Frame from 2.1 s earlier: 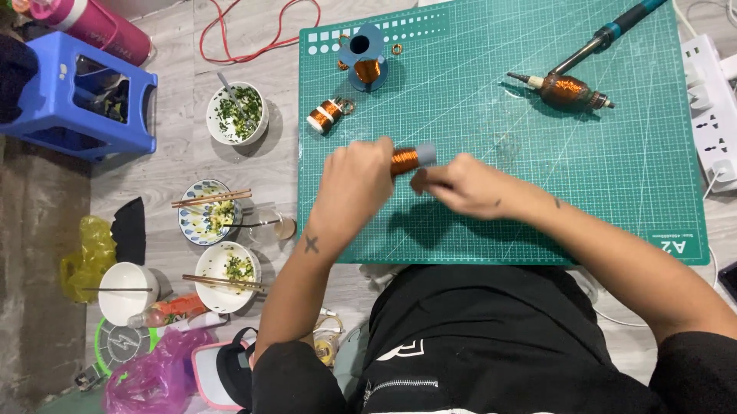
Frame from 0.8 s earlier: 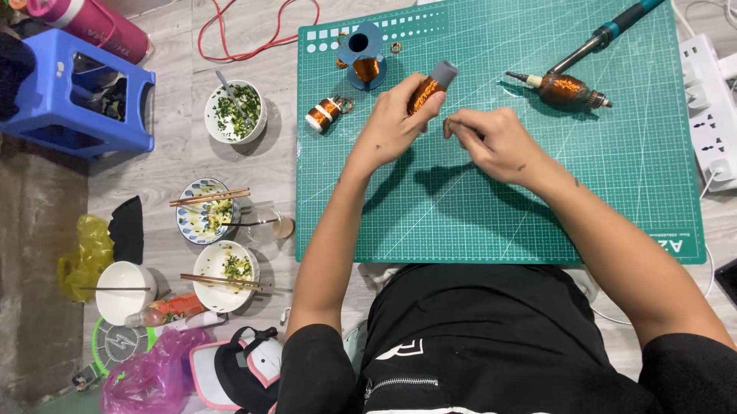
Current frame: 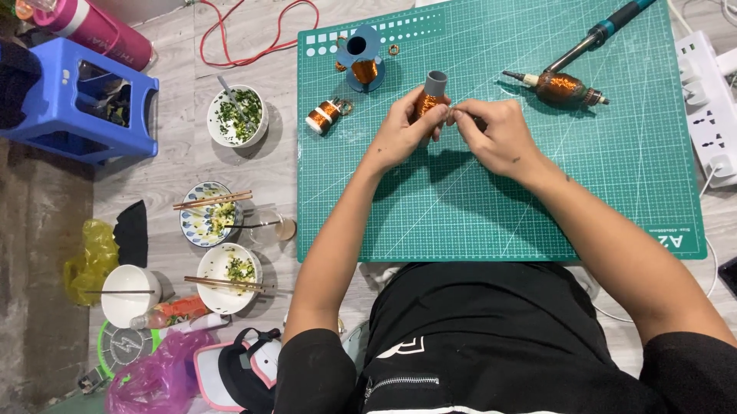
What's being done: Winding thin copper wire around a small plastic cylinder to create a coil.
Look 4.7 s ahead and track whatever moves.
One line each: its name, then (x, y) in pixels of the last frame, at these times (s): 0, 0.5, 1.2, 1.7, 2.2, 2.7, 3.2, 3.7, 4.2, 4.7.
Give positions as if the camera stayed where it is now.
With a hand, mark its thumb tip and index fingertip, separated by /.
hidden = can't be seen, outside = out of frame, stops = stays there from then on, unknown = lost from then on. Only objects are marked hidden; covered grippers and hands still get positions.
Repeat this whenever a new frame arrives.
gray plastic tube wound with copper wire: (430, 103) (425, 112) (424, 115) (419, 114) (424, 118) (423, 113) (433, 121) (438, 129) (433, 128) (419, 115)
left hand: (446, 106)/(448, 105) (451, 111)/(445, 117) (447, 115)/(444, 115) (443, 120)/(441, 113) (450, 125)/(446, 119) (450, 118)/(447, 111) (455, 127)/(447, 110) (459, 135)/(451, 116) (451, 134)/(447, 118) (443, 118)/(438, 115)
right hand: (460, 110)/(450, 123) (457, 115)/(443, 125) (458, 117)/(452, 115) (462, 115)/(460, 114) (455, 122)/(453, 122) (456, 120)/(455, 118) (457, 120)/(454, 117) (460, 121)/(459, 117) (459, 113)/(457, 114) (452, 122)/(449, 117)

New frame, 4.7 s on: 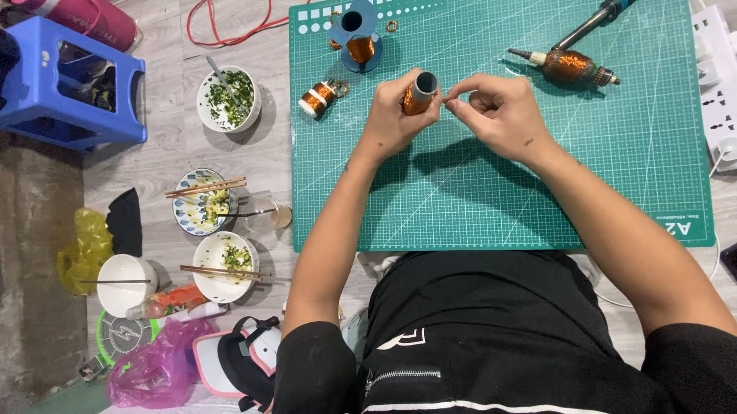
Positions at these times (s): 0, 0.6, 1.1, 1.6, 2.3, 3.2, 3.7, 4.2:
gray plastic tube wound with copper wire: (417, 99) (423, 100) (425, 100) (414, 102) (412, 104) (390, 90) (419, 107) (419, 103)
left hand: (443, 103)/(437, 99) (447, 109)/(446, 102) (450, 109)/(449, 104) (449, 107)/(445, 106) (447, 104)/(443, 106) (425, 82)/(423, 83) (450, 106)/(449, 105) (452, 103)/(449, 103)
right hand: (452, 107)/(449, 101) (453, 116)/(455, 92) (456, 115)/(457, 88) (458, 110)/(460, 90) (457, 114)/(464, 102) (470, 111)/(490, 99) (449, 109)/(458, 92) (452, 103)/(465, 91)

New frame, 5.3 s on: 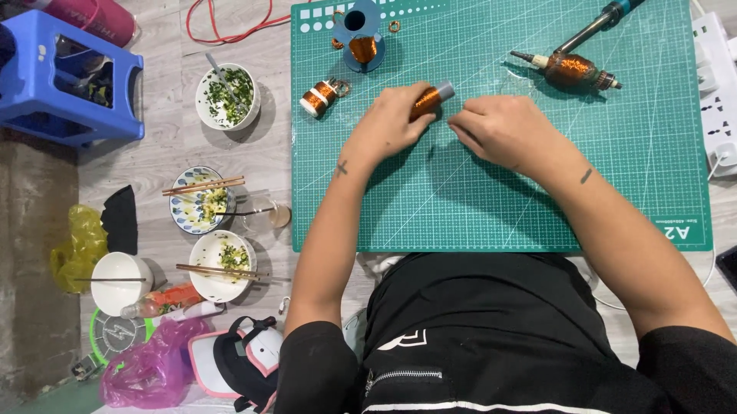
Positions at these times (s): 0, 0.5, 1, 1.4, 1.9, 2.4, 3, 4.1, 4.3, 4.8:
gray plastic tube wound with copper wire: (425, 103) (458, 126) (424, 80) (400, 66) (391, 68) (407, 72) (413, 73) (416, 78) stops
left hand: (429, 118)/(430, 89) (440, 134)/(459, 101) (447, 87)/(446, 70) (423, 64)/(426, 62) (402, 57)/(409, 54) (424, 65)/(433, 65) (438, 74)/(440, 71) (446, 80)/(437, 78) (445, 79)/(435, 74) (444, 74)/(432, 67)
right hand: (455, 120)/(463, 124) (480, 89)/(476, 86) (463, 106)/(457, 79) (469, 97)/(457, 62) (475, 80)/(459, 71) (473, 104)/(457, 78) (481, 72)/(490, 75) (521, 45)/(516, 64) (515, 54)/(519, 66) (511, 54)/(503, 30)

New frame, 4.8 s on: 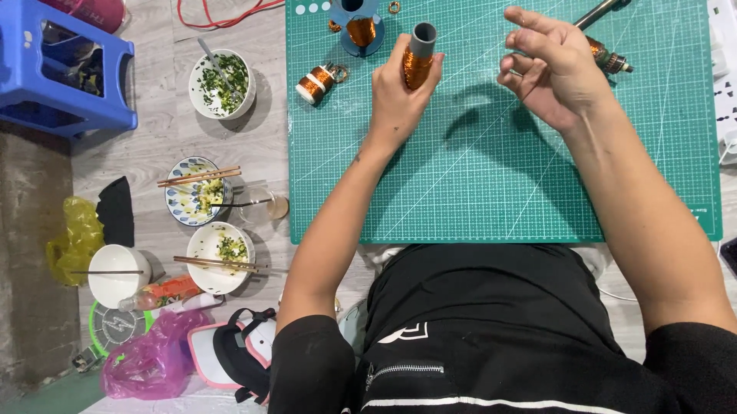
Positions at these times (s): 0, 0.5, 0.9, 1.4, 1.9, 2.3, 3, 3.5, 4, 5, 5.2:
gray plastic tube wound with copper wire: (417, 64) (415, 66) (413, 64) (418, 70) (422, 72) (434, 76) (434, 76) (442, 84) (454, 98) (426, 74) (423, 71)
left hand: (446, 57)/(433, 50) (438, 63)/(424, 46) (434, 63)/(424, 45) (439, 64)/(430, 51) (450, 64)/(438, 58) (461, 73)/(453, 58) (465, 74)/(452, 68) (465, 91)/(460, 70) (460, 105)/(468, 84) (465, 87)/(456, 77) (463, 81)/(455, 72)
right hand: (518, 35)/(509, 9) (504, 34)/(506, 38) (531, 23)/(532, 25) (528, 60)/(509, 40) (486, 63)/(483, 56) (477, 67)/(477, 41) (468, 82)/(473, 51) (476, 85)/(475, 80) (486, 97)/(483, 87) (497, 63)/(481, 61) (501, 64)/(486, 63)

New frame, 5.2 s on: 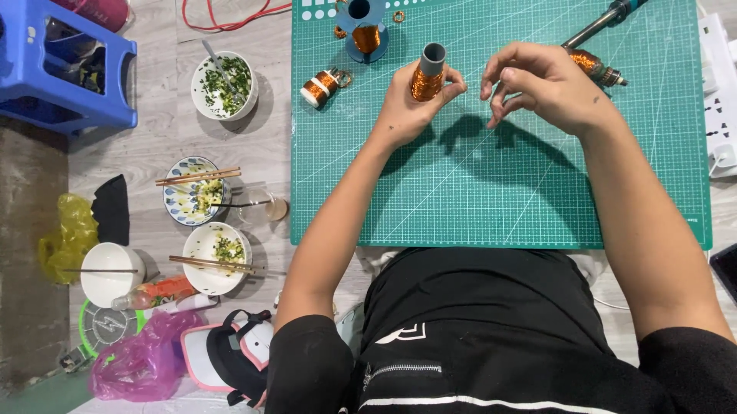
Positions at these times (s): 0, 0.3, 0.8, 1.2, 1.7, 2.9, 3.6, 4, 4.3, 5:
gray plastic tube wound with copper wire: (427, 80) (429, 83) (425, 83) (417, 81) (426, 60) (423, 53) (429, 51) (424, 48) (407, 49) (413, 72)
left hand: (466, 91)/(458, 83) (467, 93)/(458, 87) (464, 100)/(452, 92) (455, 91)/(444, 85) (451, 85)/(436, 71) (450, 78)/(432, 63) (455, 78)/(439, 62) (451, 71)/(438, 61) (437, 65)/(424, 60) (454, 80)/(430, 79)
right hand: (502, 76)/(488, 74) (486, 107)/(482, 104) (492, 79)/(489, 73) (505, 63)/(504, 55) (384, 271)/(369, 287) (463, 246)/(467, 254) (377, 262)/(395, 270) (377, 263)/(400, 268) (404, 275)/(421, 295) (516, 65)/(506, 66)

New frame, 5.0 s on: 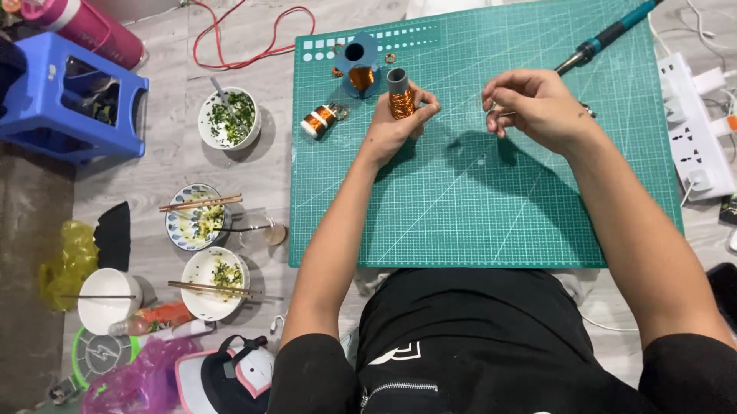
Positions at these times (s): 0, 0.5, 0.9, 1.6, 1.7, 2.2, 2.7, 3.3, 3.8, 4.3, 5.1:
gray plastic tube wound with copper wire: (401, 102) (405, 100) (408, 102) (402, 93) (403, 93) (411, 96) (404, 94) (395, 94) (303, 69) (281, 68) (434, 127)
left hand: (439, 108)/(417, 108) (442, 110)/(418, 110) (443, 110)/(431, 108) (434, 96)/(431, 94) (432, 96)/(428, 96) (439, 100)/(435, 100) (432, 95)/(423, 97) (425, 95)/(413, 96) (340, 79)/(325, 80) (327, 75)/(310, 72) (450, 149)/(450, 139)
right hand: (494, 95)/(486, 95) (501, 75)/(505, 84) (486, 109)/(483, 52) (529, 80)/(528, 78) (539, 79)/(540, 89) (510, 81)/(535, 104) (465, 138)/(468, 107) (469, 149)/(448, 116) (500, 156)/(486, 152) (505, 171)/(494, 161) (505, 103)/(443, 126)

